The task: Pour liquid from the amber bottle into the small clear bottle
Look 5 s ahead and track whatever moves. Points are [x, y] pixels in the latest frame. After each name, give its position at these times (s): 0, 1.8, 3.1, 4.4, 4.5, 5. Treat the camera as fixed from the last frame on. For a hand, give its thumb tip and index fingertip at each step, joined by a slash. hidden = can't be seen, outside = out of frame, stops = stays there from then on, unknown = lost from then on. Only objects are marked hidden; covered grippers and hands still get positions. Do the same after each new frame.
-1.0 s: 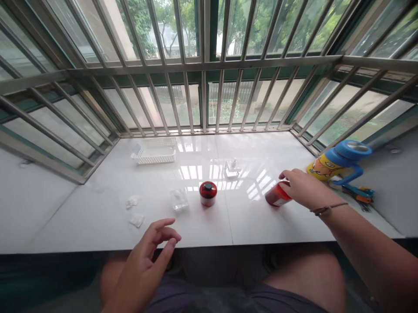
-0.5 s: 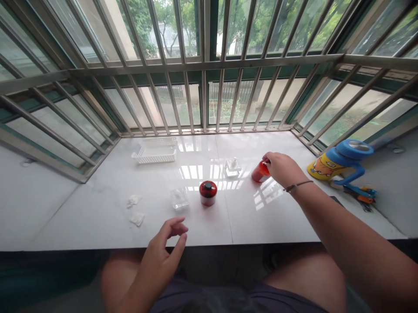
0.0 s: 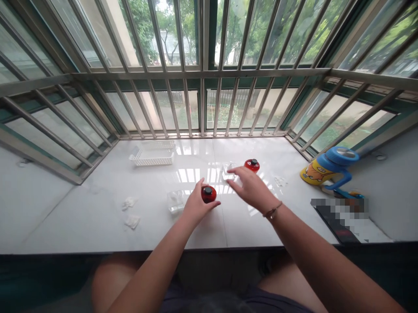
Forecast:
amber bottle: [208, 195] [226, 214] stops
small black bottle cap: [208, 190] hidden [226, 207] [227, 207] [228, 206] [261, 204]
left hand: [220, 204]/[206, 180] [234, 222]/[224, 202] stops

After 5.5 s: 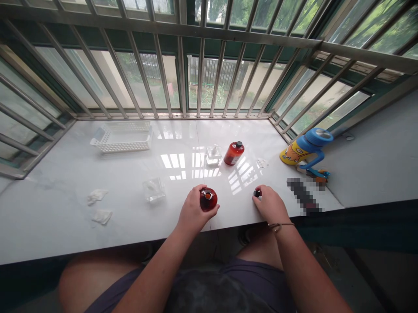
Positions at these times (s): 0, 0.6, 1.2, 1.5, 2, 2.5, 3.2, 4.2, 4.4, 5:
amber bottle: [208, 199] [208, 199] [206, 200] [206, 200] [206, 200] [219, 188] [227, 184] stops
small black bottle cap: [257, 193] [247, 193] stops
small clear square bottle: [154, 191] [154, 191] [154, 191] [154, 191] [154, 194] [175, 208] [198, 219] stops
white pump top: [152, 185] [152, 185] [152, 185] [152, 185] [153, 190] [175, 206] [198, 215] stops
left hand: [215, 206]/[206, 188] [215, 206]/[206, 188] [201, 210]/[183, 183] [163, 198]/[142, 179] [162, 198]/[150, 185] [183, 215]/[173, 199] [194, 224]/[196, 209] [196, 226]/[198, 210] [197, 226]/[197, 210] [201, 229]/[198, 210]
right hand: [256, 195]/[256, 191] [253, 197]/[253, 190] [237, 202]/[237, 203] [234, 208]/[232, 209] [214, 216]/[219, 194] [213, 195]/[223, 172] [194, 226]/[197, 209] [199, 228]/[201, 210] [197, 231]/[204, 202] [194, 236]/[202, 205]

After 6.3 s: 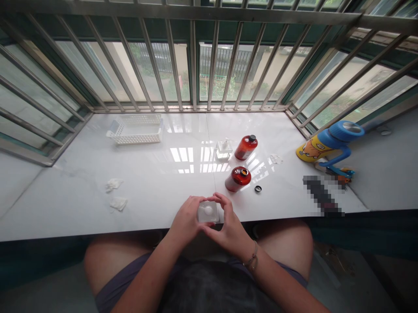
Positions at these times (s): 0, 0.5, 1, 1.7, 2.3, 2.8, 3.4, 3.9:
white pump top: [208, 210] [209, 210] [209, 209] [219, 208] [216, 209] [216, 211] [298, 172] [285, 158]
right hand: [204, 227]/[215, 195] [203, 230]/[214, 196] [205, 220]/[218, 191] [220, 213]/[237, 188] [217, 213]/[233, 187] [216, 216]/[233, 189] [288, 169]/[307, 166] [276, 160]/[288, 151]

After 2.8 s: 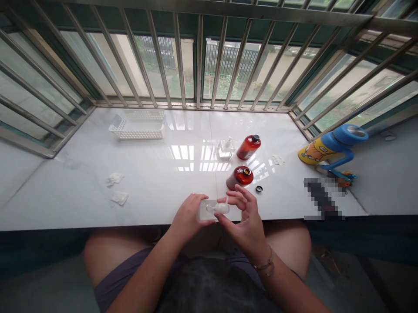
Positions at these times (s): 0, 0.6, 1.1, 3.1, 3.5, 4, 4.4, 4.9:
small clear square bottle: [208, 210] [208, 209] [208, 210] [209, 208] [209, 208] [210, 208] [218, 209] [234, 212]
white pump top: [221, 208] [300, 174] [286, 159] [288, 169] stops
right hand: [218, 213]/[236, 187] [291, 170]/[310, 167] [278, 160]/[291, 152] unknown

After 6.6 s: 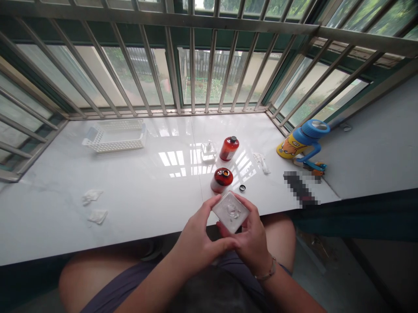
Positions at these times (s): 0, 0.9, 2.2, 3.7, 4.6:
amber bottle: [221, 180] [207, 190] [193, 221] stops
small clear square bottle: [231, 213] [251, 202] [216, 210] [213, 210] [213, 208]
left hand: [235, 238]/[220, 195] [216, 203]/[210, 181] [203, 233]/[190, 206] [204, 232]/[193, 207] [206, 231]/[195, 206]
right hand: [220, 225]/[236, 195] [240, 210]/[256, 189] [217, 217]/[218, 197] [219, 215]/[210, 199] [220, 214]/[210, 198]

